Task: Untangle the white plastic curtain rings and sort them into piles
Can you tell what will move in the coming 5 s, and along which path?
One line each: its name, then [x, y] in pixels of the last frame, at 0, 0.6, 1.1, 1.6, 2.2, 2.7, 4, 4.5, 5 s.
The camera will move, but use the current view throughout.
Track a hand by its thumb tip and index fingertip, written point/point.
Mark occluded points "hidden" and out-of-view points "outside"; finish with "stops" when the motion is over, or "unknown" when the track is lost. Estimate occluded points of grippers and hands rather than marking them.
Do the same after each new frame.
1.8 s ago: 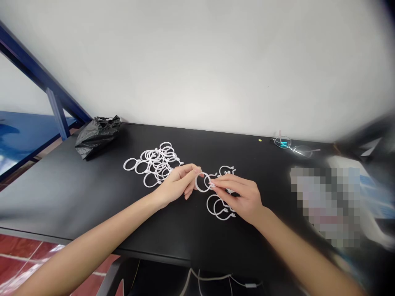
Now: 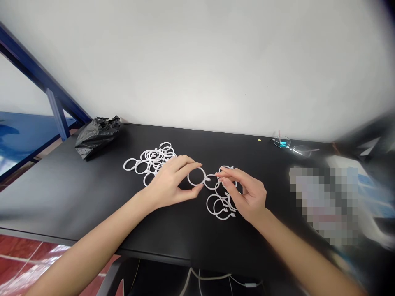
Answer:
white plastic curtain ring: [196, 176] [173, 164] hidden hidden [183, 166] [183, 166] [183, 166] [183, 166] hidden
white plastic curtain ring: hidden hidden hidden hidden [226, 181] [225, 181] [200, 182] stops
left hand: [199, 182]/[203, 166] [175, 169]/[181, 160] [189, 179]/[196, 178] [190, 175]/[193, 173] [201, 192]/[208, 186] [203, 195]/[207, 190] [211, 193]/[208, 175] [213, 196]/[206, 179] [210, 195]/[206, 178]
right hand: [225, 179]/[221, 170] [226, 179]/[219, 175] [229, 168]/[225, 166] [226, 172]/[222, 169] [228, 170]/[223, 169] [227, 173]/[219, 172] [213, 185]/[211, 184] [213, 188]/[209, 189] [217, 184]/[213, 181]

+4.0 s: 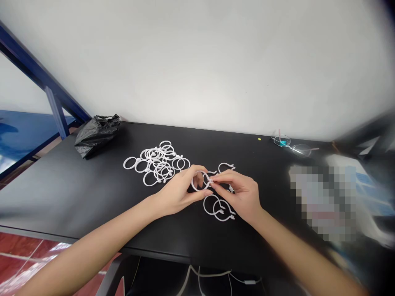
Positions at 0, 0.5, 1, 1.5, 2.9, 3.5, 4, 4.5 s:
white plastic curtain ring: [200, 181] [198, 183] [199, 182] [175, 162] hidden hidden hidden hidden
white plastic curtain ring: [225, 169] [225, 169] [225, 169] [225, 169] [215, 162] [201, 180] [197, 183] [197, 183]
left hand: [211, 191]/[208, 173] [213, 194]/[206, 178] [210, 193]/[206, 176] [182, 162]/[183, 154] [203, 184]/[212, 171] [208, 191]/[210, 172] [206, 190]/[206, 181] [205, 188]/[203, 184]
right hand: [213, 183]/[211, 183] [213, 186]/[209, 187] [217, 182]/[214, 180] [233, 170]/[231, 164] [226, 168]/[222, 170] [216, 183]/[209, 185] stops

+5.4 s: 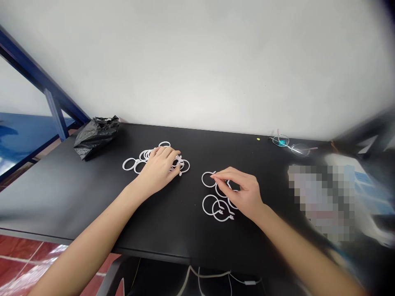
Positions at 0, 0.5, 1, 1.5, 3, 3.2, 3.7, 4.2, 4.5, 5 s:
white plastic curtain ring: [209, 179] [209, 179] [211, 177] [202, 179] [198, 180] [198, 180] [194, 173] [174, 162] hidden hidden
left hand: [180, 164]/[181, 155] [176, 164]/[184, 158] [197, 183]/[206, 183] [200, 173]/[206, 173] [207, 191]/[202, 173] [207, 191]/[202, 173] [200, 180]/[197, 162] [180, 162]/[177, 155] [177, 160]/[177, 154] [199, 181]/[202, 178]
right hand: [219, 179]/[212, 180] [220, 175]/[214, 175] [211, 183]/[211, 182] [211, 187]/[208, 177] [214, 182]/[209, 182] [215, 183]/[209, 182] [217, 180]/[215, 172] [223, 175]/[218, 173] [226, 172]/[220, 170] [225, 178]/[226, 177]

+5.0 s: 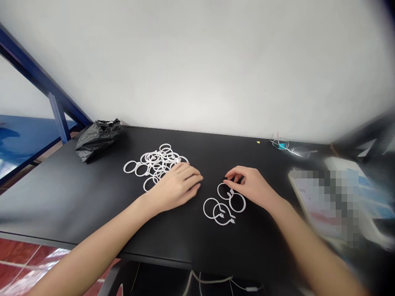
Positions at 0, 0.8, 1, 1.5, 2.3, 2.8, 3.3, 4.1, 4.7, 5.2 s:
white plastic curtain ring: [224, 191] [221, 173] [219, 175] [210, 182] [204, 181] [199, 182] [175, 166] [186, 176] stops
white plastic curtain ring: [237, 202] [237, 202] [237, 202] [237, 202] [237, 202] [237, 202] [237, 202] [237, 202] [225, 188] [221, 177]
left hand: [199, 184]/[203, 181] [207, 198]/[209, 196] [206, 192]/[208, 191] [212, 193]/[211, 171] [207, 190]/[213, 175] [203, 190]/[204, 175] [180, 170]/[177, 161] [183, 169]/[183, 161] [204, 194]/[208, 189] [206, 194]/[210, 185]
right hand: [226, 180]/[227, 180] [230, 170]/[229, 172] [228, 172]/[227, 173] [217, 180]/[219, 182] [217, 185]/[214, 185] [218, 183]/[215, 179] [223, 175]/[220, 176] [228, 173]/[224, 172] [227, 181]/[222, 181] [224, 171]/[224, 174]

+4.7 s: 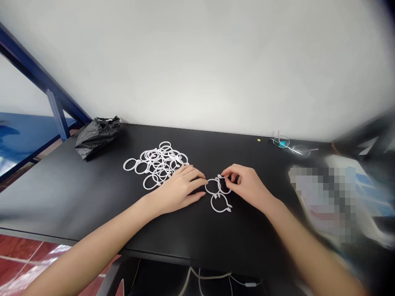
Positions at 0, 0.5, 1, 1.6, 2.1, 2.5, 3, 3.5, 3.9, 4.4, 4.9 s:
white plastic curtain ring: [225, 186] [222, 175] [210, 177] [198, 185] [202, 185] [200, 187] [199, 187] [176, 164] [174, 164] [176, 165] hidden
left hand: [204, 192]/[208, 186] [206, 192]/[210, 183] [209, 181]/[212, 179] [204, 176]/[207, 180] [212, 195]/[213, 180] [211, 195]/[212, 186] [210, 195]/[209, 182] [183, 165]/[181, 155] [180, 164]/[181, 156] [184, 166]/[186, 156] [210, 198]/[210, 192]
right hand: [227, 179]/[222, 179] [225, 169]/[225, 172] [216, 179]/[218, 181] [213, 188]/[208, 186] [215, 189]/[212, 189] [214, 190]/[213, 189] [216, 187]/[214, 181] [225, 177]/[221, 175] [217, 182]/[216, 179] [219, 182]/[217, 183] [214, 181]/[214, 184]

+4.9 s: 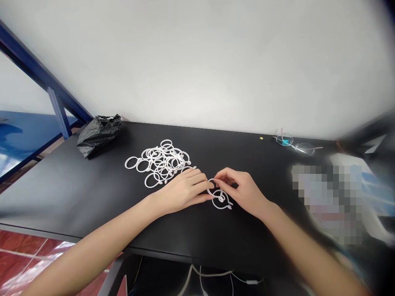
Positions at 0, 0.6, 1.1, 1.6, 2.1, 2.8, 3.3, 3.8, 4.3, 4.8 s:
white plastic curtain ring: [215, 188] [206, 177] [201, 184] [200, 185] [202, 184] [191, 170] [186, 169] [187, 171] [187, 171] hidden
white plastic curtain ring: [220, 199] [220, 199] [220, 199] [220, 199] [220, 199] [220, 199] [220, 199] [218, 202] [213, 196] [206, 179]
left hand: [212, 197]/[212, 190] [211, 190]/[207, 173] [211, 193]/[209, 177] [211, 194]/[208, 182] [212, 197]/[209, 180] [198, 177]/[199, 166] [192, 176]/[190, 164] [200, 181]/[201, 169] [215, 208]/[207, 199] [212, 191]/[199, 186]
right hand: [216, 179]/[216, 182] [219, 183]/[215, 183] [216, 190]/[212, 189] [216, 190]/[213, 190] [217, 188]/[214, 186] [219, 179]/[214, 176] [221, 178]/[216, 177] [217, 194]/[221, 198] [213, 188]/[214, 191] [219, 184]/[213, 179]

